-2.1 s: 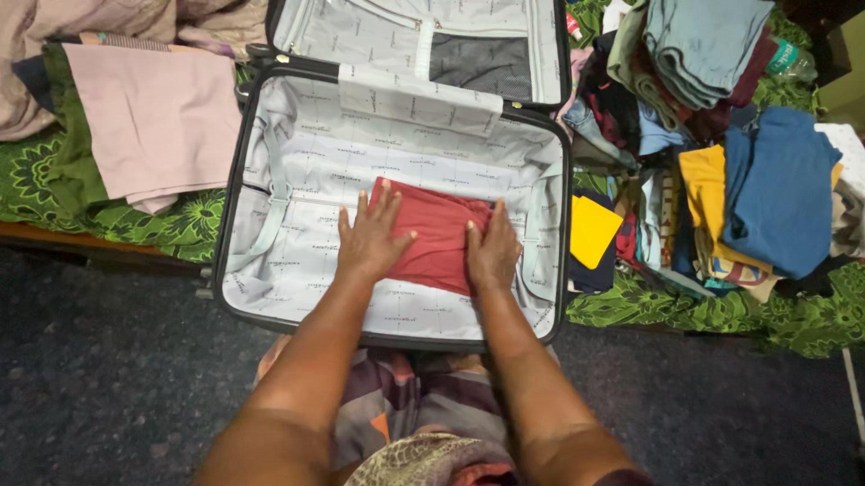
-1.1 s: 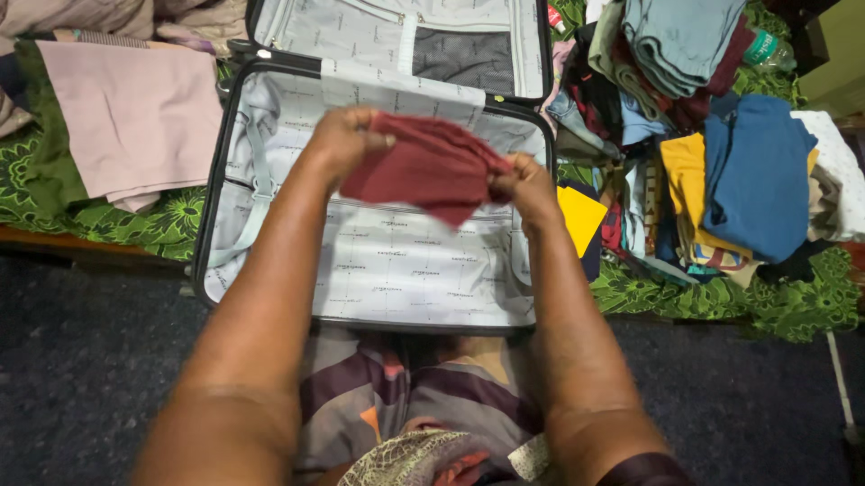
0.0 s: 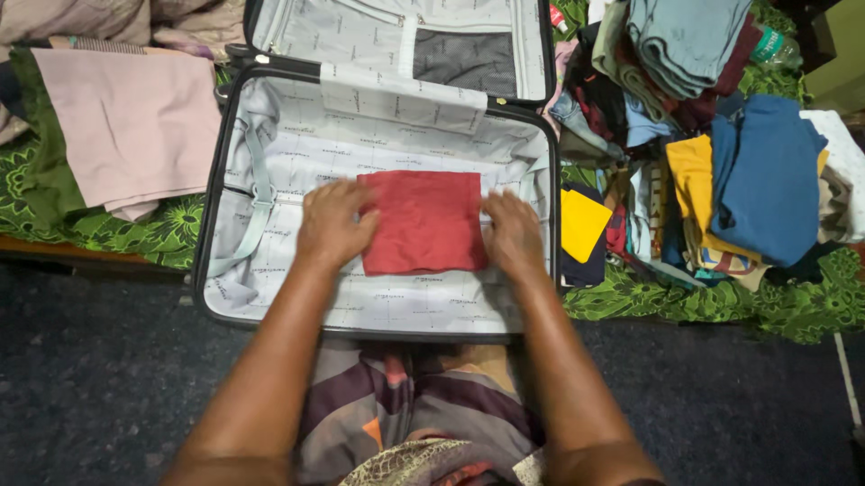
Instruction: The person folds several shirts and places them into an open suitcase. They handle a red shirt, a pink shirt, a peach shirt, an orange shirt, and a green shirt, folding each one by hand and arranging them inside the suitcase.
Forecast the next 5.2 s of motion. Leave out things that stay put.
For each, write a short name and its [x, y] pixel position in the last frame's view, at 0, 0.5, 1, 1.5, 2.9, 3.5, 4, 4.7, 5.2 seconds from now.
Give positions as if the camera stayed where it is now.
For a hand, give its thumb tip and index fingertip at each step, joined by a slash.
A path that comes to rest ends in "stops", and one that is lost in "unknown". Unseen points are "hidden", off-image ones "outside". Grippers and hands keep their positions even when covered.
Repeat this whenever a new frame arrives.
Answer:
red shirt: [422, 221] [421, 223] [421, 223] [421, 223] [421, 223] [441, 215] [459, 218] [510, 215] [861, 101]
left hand: [376, 216]/[372, 193] [422, 253]/[395, 187] [416, 242]/[386, 186] [409, 242]/[387, 189] [351, 205]/[317, 172] [353, 205]/[319, 174] [351, 206]/[317, 174] [350, 202]/[315, 170] [348, 198]/[314, 164]
right hand: [492, 222]/[481, 200] [406, 210]/[428, 175] [464, 205]/[489, 180] [405, 215]/[427, 178] [369, 228]/[397, 211] [380, 226]/[398, 203] [436, 216]/[444, 190] [523, 206]/[523, 191] outside

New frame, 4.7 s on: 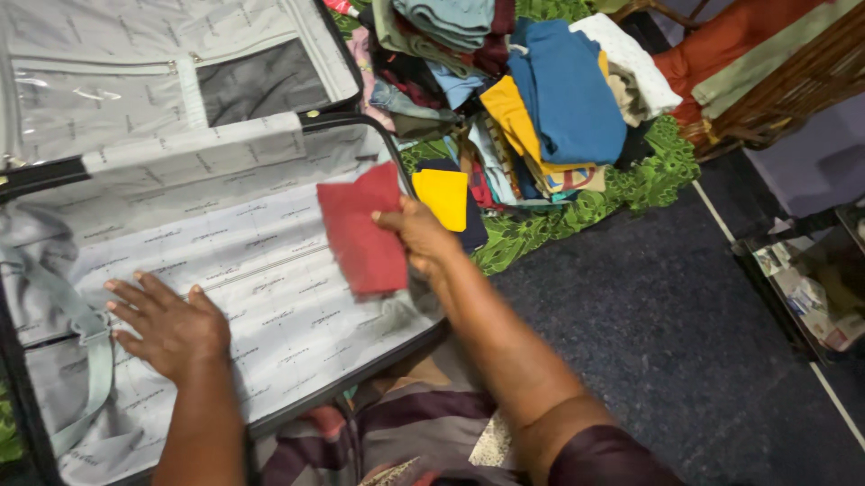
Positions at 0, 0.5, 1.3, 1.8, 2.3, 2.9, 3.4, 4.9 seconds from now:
red shirt: [364, 229] [589, 19] [522, 108] stops
left hand: [196, 287]/[135, 273] [194, 284]/[132, 266] [176, 288]/[113, 270] [128, 268]/[109, 254] outside outside outside outside
right hand: [374, 214]/[369, 199] [648, 8]/outside [592, 138]/[647, 129] [297, 327]/[299, 260] [293, 336]/[293, 265] stops

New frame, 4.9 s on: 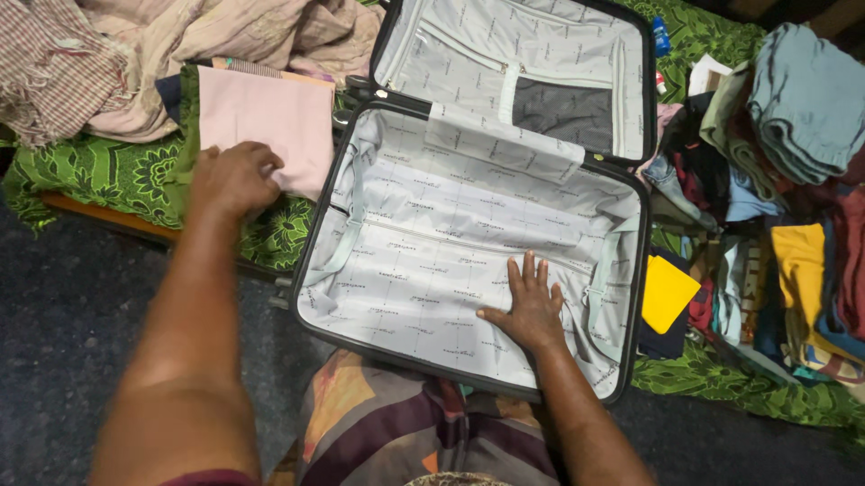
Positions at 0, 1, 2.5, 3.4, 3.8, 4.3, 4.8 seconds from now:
pink shirt with H print: [266, 131] [282, 138] [290, 90] [558, 219] [503, 244] [484, 257] [471, 251]
left hand: [271, 184]/[269, 159] [264, 123]/[235, 101] [252, 36]/outside [520, 180]/[530, 136] [440, 190]/[440, 182] [447, 235]/[426, 228] [421, 221]/[411, 219]
right hand: [477, 315]/[514, 260] [487, 321]/[524, 264] [483, 317]/[517, 261] [603, 250]/[610, 218] [505, 301]/[498, 315] [552, 299]/[554, 286] [551, 304]/[553, 287]

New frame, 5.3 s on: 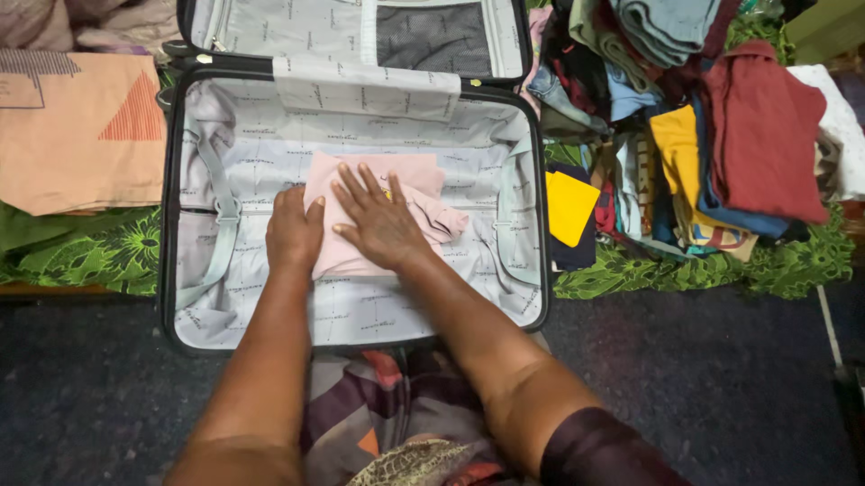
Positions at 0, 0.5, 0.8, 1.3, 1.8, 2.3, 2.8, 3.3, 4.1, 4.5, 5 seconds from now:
pink shirt with H print: [377, 215] [376, 222] [378, 222] [376, 222] [377, 223] [375, 222] [376, 221] [376, 211] [362, 202] [367, 204] [368, 210]
left hand: [319, 199]/[304, 190] [315, 204]/[310, 204] [315, 203]/[310, 204] [311, 204]/[309, 204] [312, 203]/[309, 204] [315, 204]/[312, 204] [317, 200]/[312, 200] [337, 239]/[326, 212] [302, 241]/[307, 232] [329, 248]/[319, 219] [314, 237]/[313, 229]
right hand: [336, 229]/[338, 182] [468, 155]/[468, 146] [458, 225]/[461, 214] [451, 217]/[452, 209] [386, 246]/[389, 200] [350, 232]/[358, 182] [418, 196]/[437, 159] [428, 242]/[423, 232] [417, 237]/[420, 230] [392, 271]/[385, 229] [423, 217]/[432, 208]

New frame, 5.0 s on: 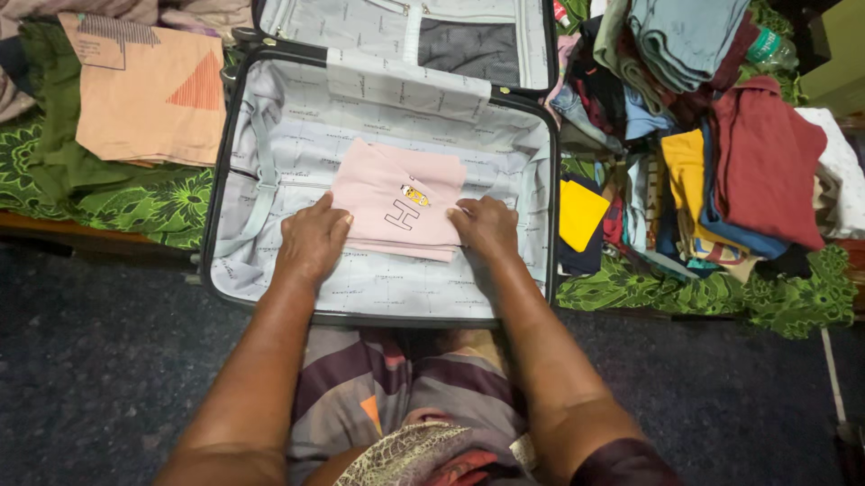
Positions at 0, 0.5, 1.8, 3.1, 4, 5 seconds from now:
pink shirt with H print: [400, 200] [405, 203] [414, 206] [433, 201] [428, 221] [424, 202]
left hand: [347, 219]/[346, 213] [351, 227]/[332, 190] [360, 234]/[353, 205] [378, 198]/[369, 195] [380, 150]/[376, 123] [384, 247]/[388, 228]
right hand: [450, 213]/[459, 207] [457, 204]/[464, 198] [433, 198]/[459, 167] [445, 223]/[434, 193] [497, 162]/[488, 153] [463, 236]/[473, 242]

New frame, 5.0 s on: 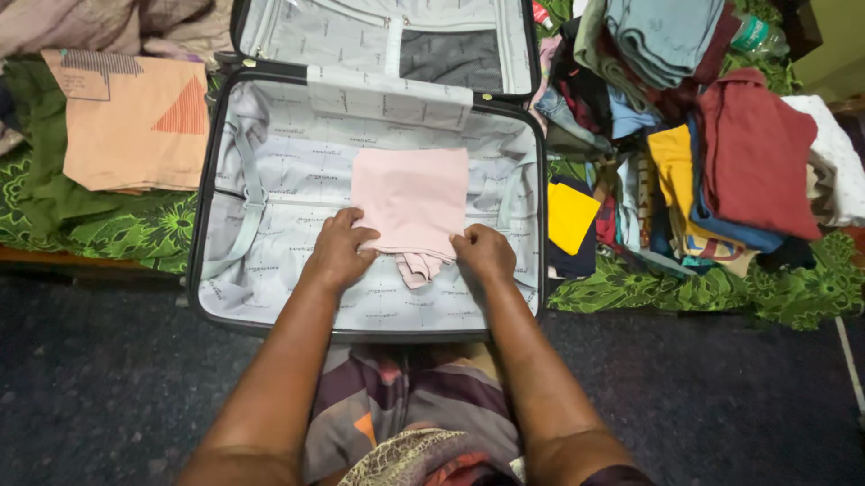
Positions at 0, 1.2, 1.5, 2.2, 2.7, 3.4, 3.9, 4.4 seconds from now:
pink shirt with H print: [409, 207] [411, 218] [411, 218] [413, 218] [452, 202] [415, 220] stops
left hand: [374, 253]/[377, 235] [417, 261]/[413, 224] [417, 285]/[419, 251] [416, 281]/[425, 248] [412, 255]/[407, 222] [363, 207]/[367, 203] [369, 221]/[366, 208] [369, 218]/[372, 205]
right hand: [452, 238]/[463, 243] [425, 213]/[447, 173] [383, 219]/[389, 180] [439, 185]/[437, 170] [495, 165]/[486, 149] [370, 255]/[365, 246] [398, 234]/[404, 196] [423, 224]/[438, 197]

